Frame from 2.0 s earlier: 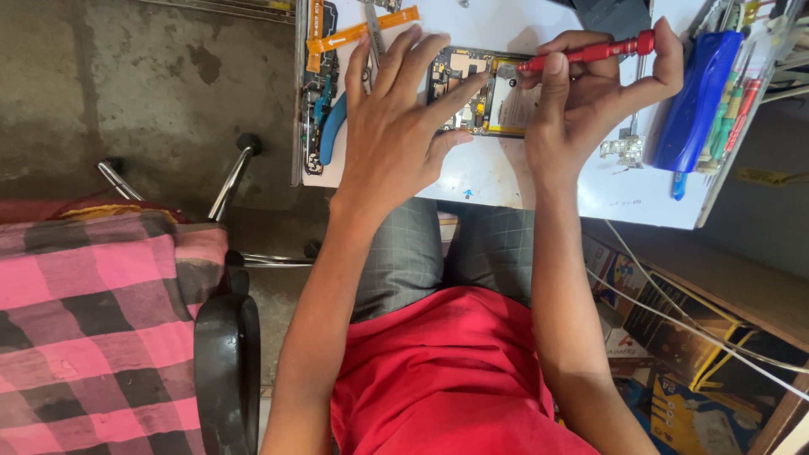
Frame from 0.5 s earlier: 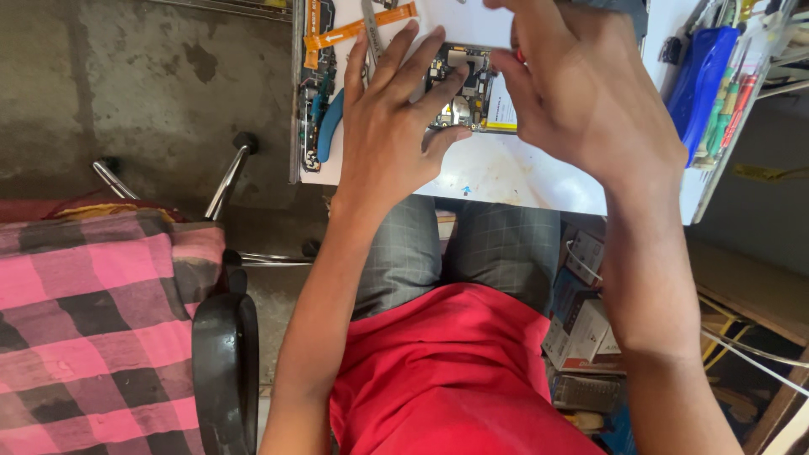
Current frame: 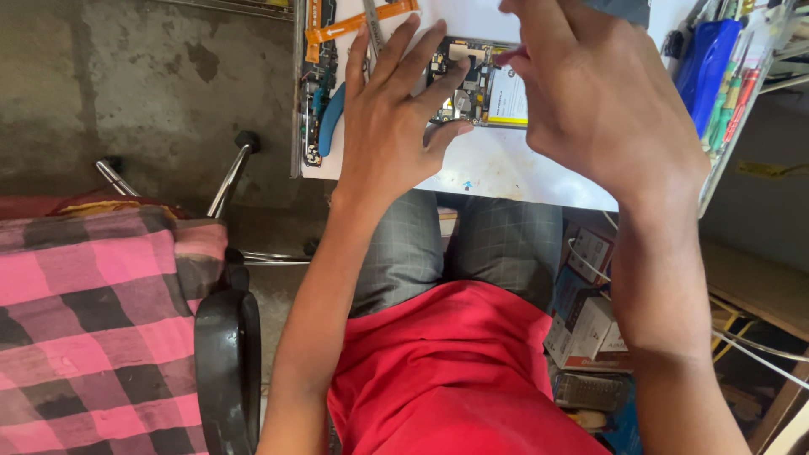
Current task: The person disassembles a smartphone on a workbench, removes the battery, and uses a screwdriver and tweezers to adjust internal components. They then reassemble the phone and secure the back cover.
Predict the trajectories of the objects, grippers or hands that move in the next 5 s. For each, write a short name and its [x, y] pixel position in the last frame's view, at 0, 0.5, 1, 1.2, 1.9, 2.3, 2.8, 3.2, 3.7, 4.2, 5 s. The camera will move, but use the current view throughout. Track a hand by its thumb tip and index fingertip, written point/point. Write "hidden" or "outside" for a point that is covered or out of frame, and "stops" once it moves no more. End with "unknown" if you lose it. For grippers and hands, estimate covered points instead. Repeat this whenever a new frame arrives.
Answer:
red precision screwdriver: [513, 54] [509, 58] [530, 49] [539, 45] [559, 44] [588, 31] [624, 16] outside outside outside outside
left hand: [465, 129]/[466, 67] [464, 129]/[465, 67] [465, 127]/[465, 67] [465, 129]/[464, 69] [466, 130]/[464, 68] [466, 130]/[464, 69] [462, 129]/[463, 68] [461, 129]/[462, 68] [458, 128]/[456, 67] [448, 124]/[448, 63] [439, 95]/[431, 25]
right hand: [516, 61]/[528, 20] [509, 61]/[529, 25] [519, 52]/[539, 17] [523, 67]/[533, 15] [542, 40]/[575, 34] [594, 22]/outside [638, 10]/[648, 6] [689, 6]/[669, 10] outside outside outside

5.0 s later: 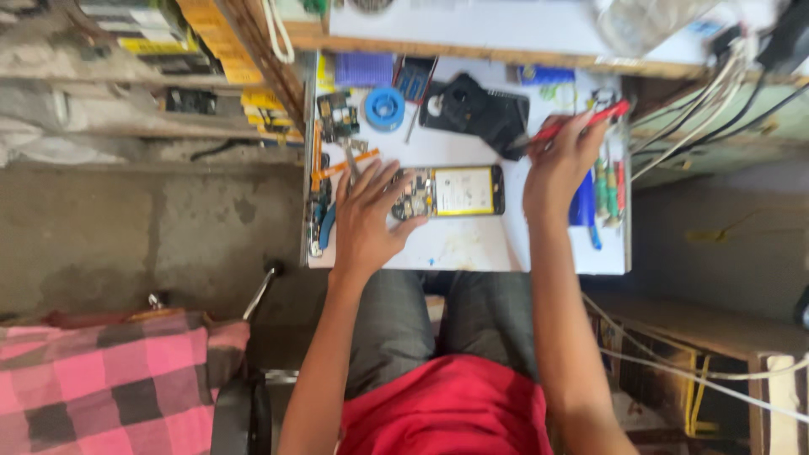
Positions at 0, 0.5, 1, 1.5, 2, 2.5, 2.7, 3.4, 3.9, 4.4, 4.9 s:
red precision screwdriver: [571, 126] [496, 159] [501, 157] [464, 160] [452, 166] [441, 175] [429, 185] [435, 183] [440, 181] [443, 180] [433, 183]
left hand: [425, 220]/[411, 175] [417, 216]/[405, 158] [415, 214]/[406, 155] [416, 211]/[400, 152] [419, 211]/[404, 151] [421, 210]/[405, 150] [419, 208]/[405, 146] [416, 207]/[408, 146] stops
right hand: [585, 116]/[570, 119] [490, 153]/[503, 143] [499, 150]/[510, 139] [445, 169]/[487, 129] [434, 178]/[469, 135] [427, 187]/[449, 152] [422, 196]/[425, 175] [419, 208]/[405, 188] [432, 177]/[437, 163] [435, 175]/[440, 163] [424, 189]/[433, 176]

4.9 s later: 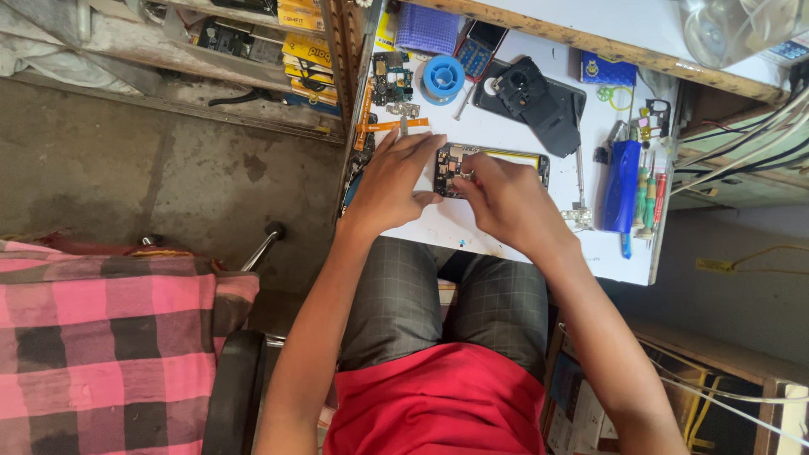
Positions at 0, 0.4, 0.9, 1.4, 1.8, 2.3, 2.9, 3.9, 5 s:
red precision screwdriver: [468, 179] hidden hidden hidden hidden [464, 179] [591, 128] [635, 99] [542, 164]
right hand: [458, 184]/[469, 173] [445, 194]/[457, 179] [448, 202]/[448, 177] [450, 204]/[448, 182] [445, 199]/[448, 162] [446, 178]/[457, 148] [598, 116]/[601, 117] [654, 90]/[666, 85] [548, 152]/[540, 156]

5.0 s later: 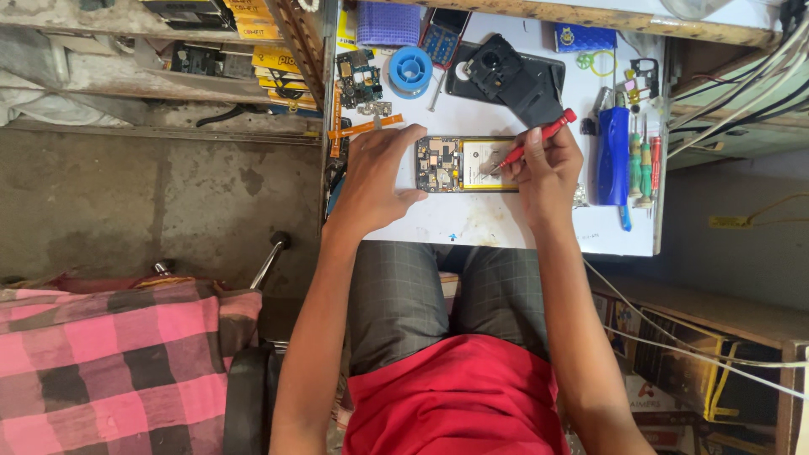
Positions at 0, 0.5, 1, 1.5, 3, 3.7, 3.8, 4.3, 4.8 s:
red precision screwdriver: [531, 143] [573, 141] [583, 143] [586, 145] [552, 165] [551, 171] stops
left hand: [424, 197]/[421, 131] [423, 198]/[422, 145] [422, 197]/[415, 153] [422, 195]/[415, 152] [423, 200]/[426, 144] [424, 202]/[425, 147] [424, 203]/[425, 146] [425, 204]/[427, 143] [427, 204]/[429, 139]
right hand: [535, 129]/[528, 134] [588, 128]/[570, 137] [600, 131]/[582, 143] [602, 131]/[585, 140] [549, 170]/[568, 157] [510, 204]/[511, 192] [501, 212]/[500, 200] [498, 208]/[499, 201] [511, 156]/[509, 153]

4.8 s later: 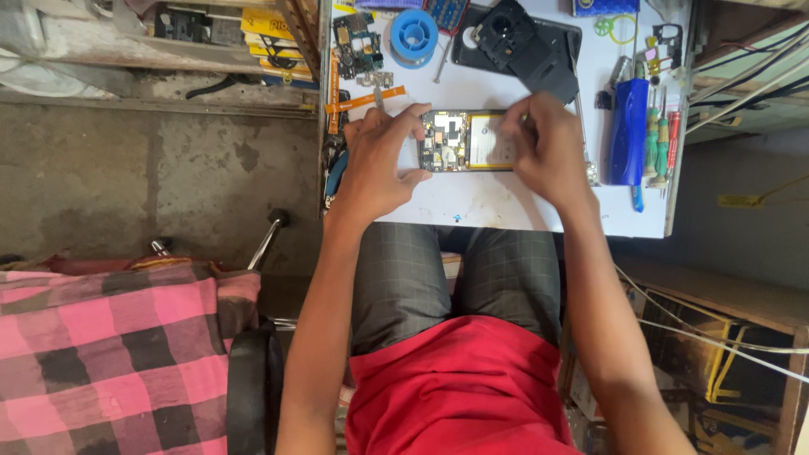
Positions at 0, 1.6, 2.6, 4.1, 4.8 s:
opened smartphone with exposed battery: [484, 140] [484, 140] [482, 141] [460, 142] [464, 148]
left hand: [428, 181]/[431, 112] [424, 181]/[424, 111] [425, 178]/[429, 110] [418, 130]/[473, 125] [421, 131]/[476, 131]
right hand: [517, 131]/[515, 127] outside [473, 175]/[474, 101] [478, 144]/[501, 111] [482, 159]/[489, 141]

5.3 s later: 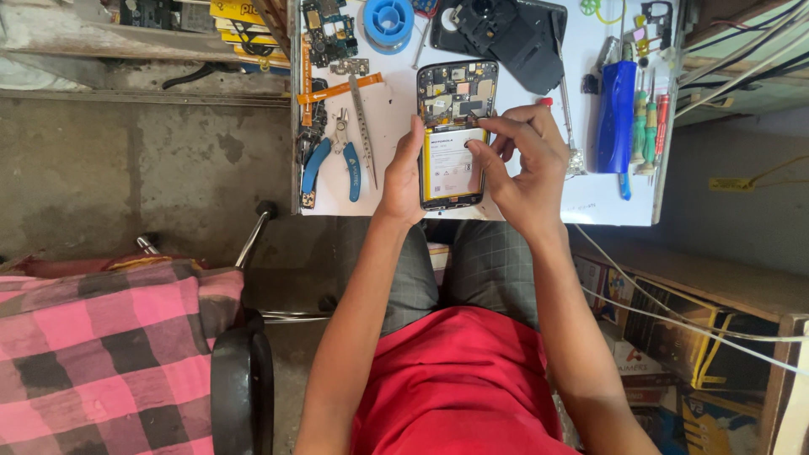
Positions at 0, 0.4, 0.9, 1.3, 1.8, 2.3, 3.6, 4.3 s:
opened smartphone with exposed battery: [455, 134] [460, 135] [461, 128] [463, 130] [463, 128] [452, 131] [433, 131] [431, 130]
metal tweezers: [363, 125] [363, 125] [363, 125] [357, 99] [347, 60] [587, 70] [541, 131] [541, 132]
left hand: [410, 120]/[463, 118] [418, 120]/[465, 120] [428, 133]/[449, 126] [426, 137]/[449, 130] [419, 132]/[447, 124] [403, 110]/[471, 101] [386, 118]/[450, 98] [385, 122]/[444, 104]
right hand: [471, 145]/[483, 123] [467, 139]/[474, 120] [369, 127]/[370, 110] [369, 136]/[365, 82] [355, 97]/[363, 41] [591, 64]/[594, 64] [540, 125]/[559, 123] [533, 132]/[561, 125]

